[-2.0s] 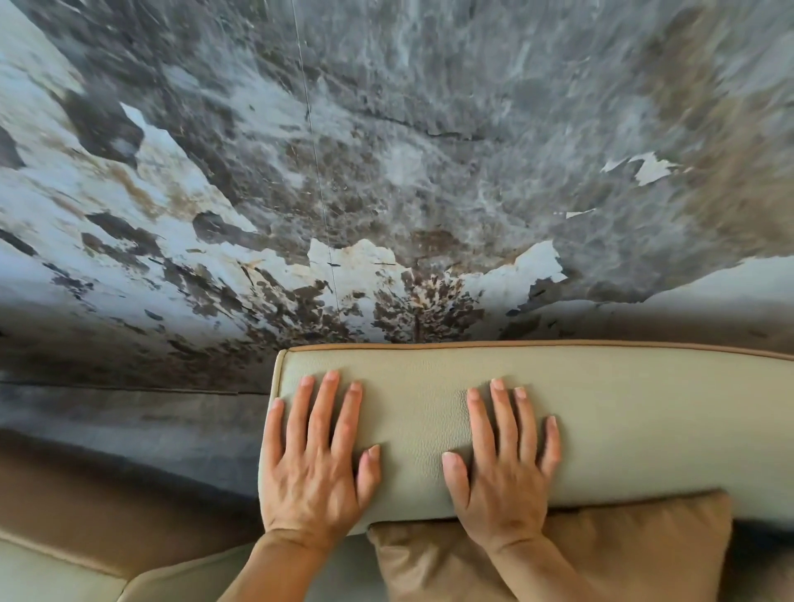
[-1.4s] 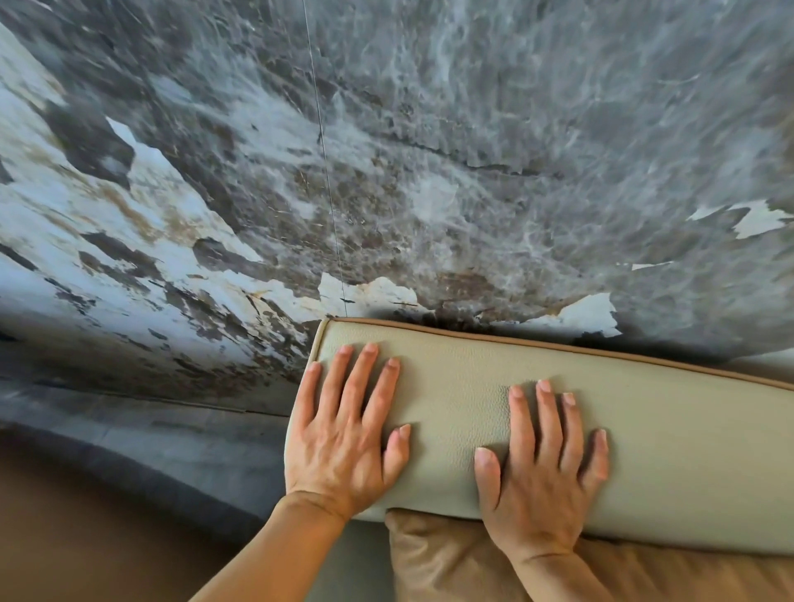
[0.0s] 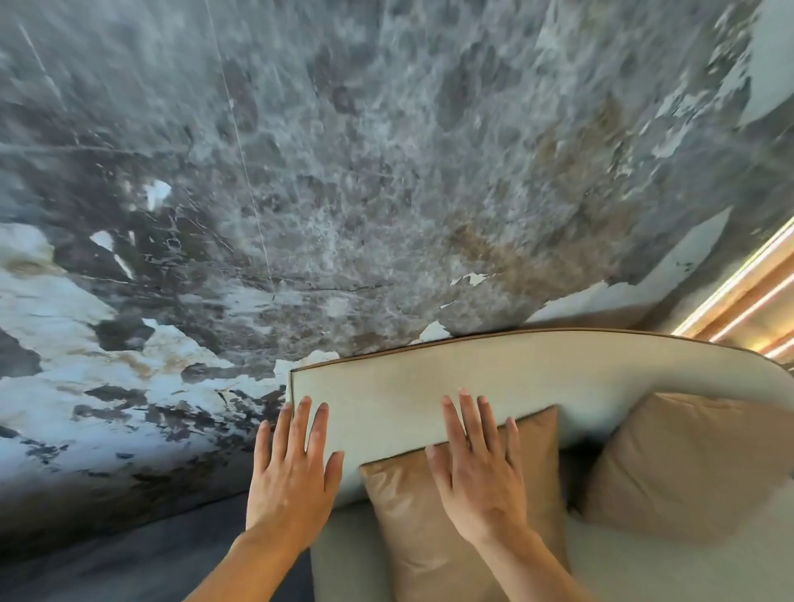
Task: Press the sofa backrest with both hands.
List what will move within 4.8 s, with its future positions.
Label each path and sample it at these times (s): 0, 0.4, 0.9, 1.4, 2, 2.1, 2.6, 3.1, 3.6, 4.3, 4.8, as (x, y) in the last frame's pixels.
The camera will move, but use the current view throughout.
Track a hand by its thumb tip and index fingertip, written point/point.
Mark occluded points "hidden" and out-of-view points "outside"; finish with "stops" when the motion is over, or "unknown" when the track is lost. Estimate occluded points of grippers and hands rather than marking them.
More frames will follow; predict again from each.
beige sofa section with curved armrest: outside outside outside outside outside outside outside outside outside outside (73, 587)
left hand: (335, 446)/(313, 416) outside unknown
right hand: (437, 447)/(452, 404) outside unknown

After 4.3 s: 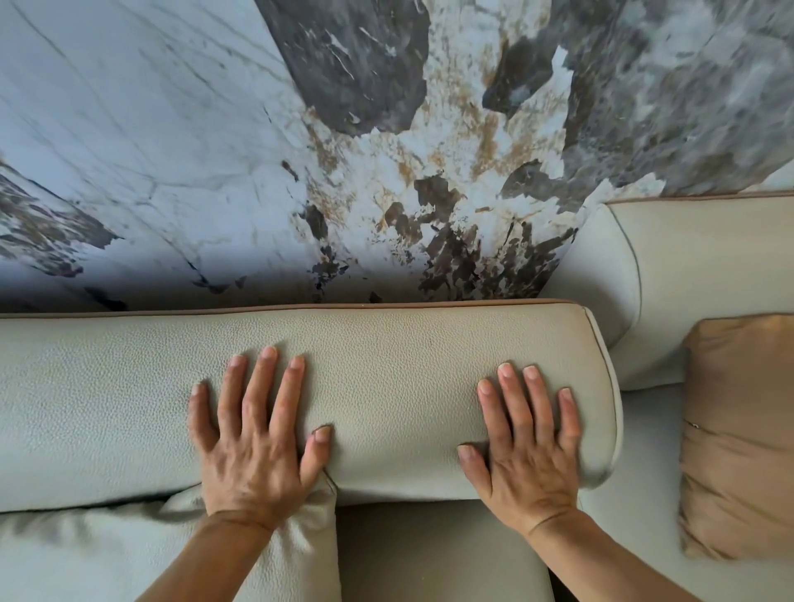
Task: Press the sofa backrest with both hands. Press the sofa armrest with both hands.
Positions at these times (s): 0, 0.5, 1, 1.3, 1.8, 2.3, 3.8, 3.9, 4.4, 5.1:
beige sofa section with curved armrest: (298, 459) (298, 426) (304, 412) (313, 418) (301, 404) outside stops
left hand: (318, 414)/(288, 351) (323, 354)/(292, 299) (323, 313)/(290, 266) (323, 313)/(291, 264) (326, 312)/(296, 263) (288, 333)/(266, 268) unknown
right hand: (465, 430)/(491, 367) (454, 363)/(473, 305) (443, 318)/(458, 265) (442, 318)/(455, 265) (443, 313)/(458, 262) (439, 320)/(452, 252) unknown

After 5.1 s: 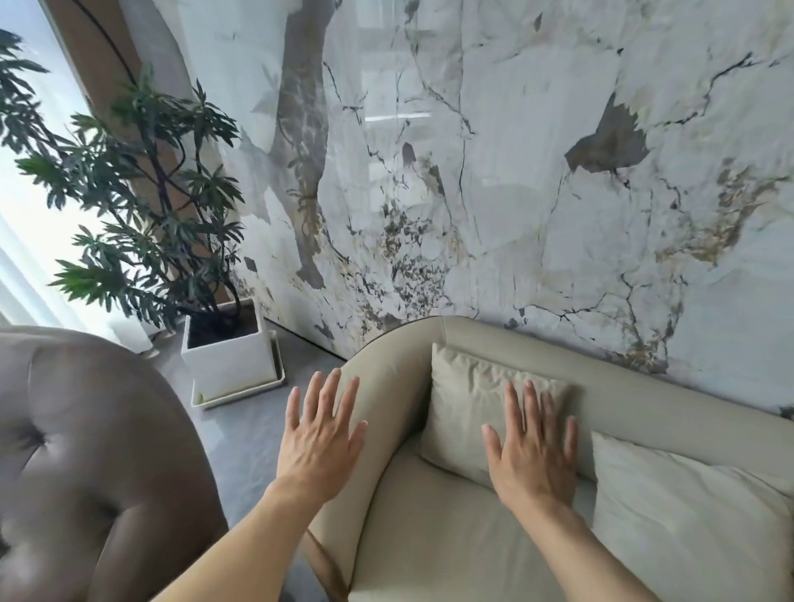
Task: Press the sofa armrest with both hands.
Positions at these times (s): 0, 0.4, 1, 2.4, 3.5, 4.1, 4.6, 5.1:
beige sofa section with curved armrest: (546, 521) (546, 521) (546, 521) (513, 427) (504, 426) (561, 490) stops
left hand: (360, 418)/(349, 374) (342, 371)/(344, 342) (393, 337)/(395, 306) (441, 351)/(441, 333) (445, 339)/(447, 321) (431, 300)/(434, 297) (391, 251)/(396, 243) (407, 237)/(419, 224)
right hand: (487, 421)/(511, 383) (441, 386)/(472, 358) (475, 356)/(504, 332) (466, 351)/(484, 347) (472, 345)/(491, 336) (458, 324)/(476, 321) (443, 282)/(472, 277) (455, 300)/(493, 298)

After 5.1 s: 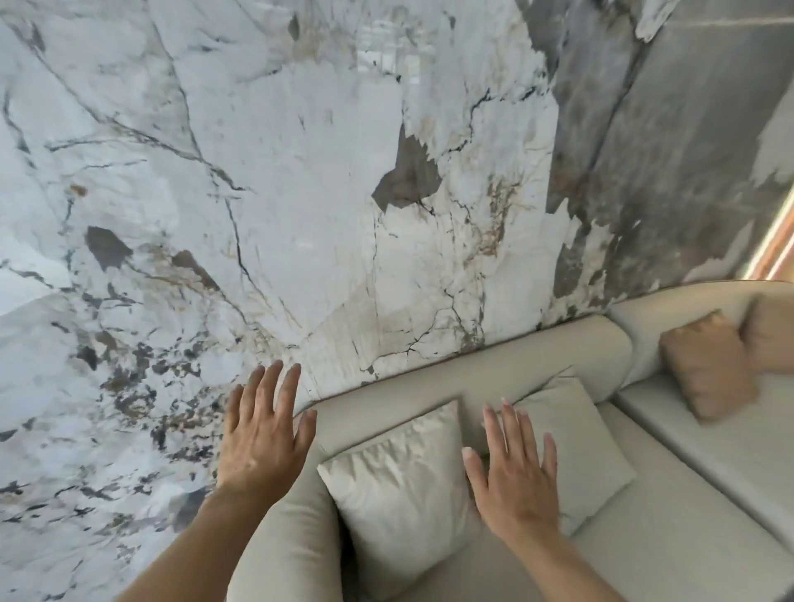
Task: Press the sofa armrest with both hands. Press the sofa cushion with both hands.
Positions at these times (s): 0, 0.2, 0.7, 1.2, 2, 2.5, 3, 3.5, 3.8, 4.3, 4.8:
beige sofa section with curved armrest: (521, 521) (521, 521) (521, 521) (521, 521) (521, 521) (521, 521) (458, 532) (457, 525) (460, 516) (437, 506) (386, 498)
left hand: (310, 408)/(291, 369) (330, 390)/(321, 358) (356, 445)/(369, 407) (306, 532)/(347, 472) (226, 506)/(266, 484) (247, 564)/(281, 542) (265, 565)/(293, 539) (292, 553)/(318, 528) (307, 546)/(334, 522) (305, 549)/(332, 525) (284, 532)/(318, 508)
right hand: (471, 449)/(491, 408) (490, 450)/(524, 412) outside/(606, 586) outside outside outside outside outside outside outside outside

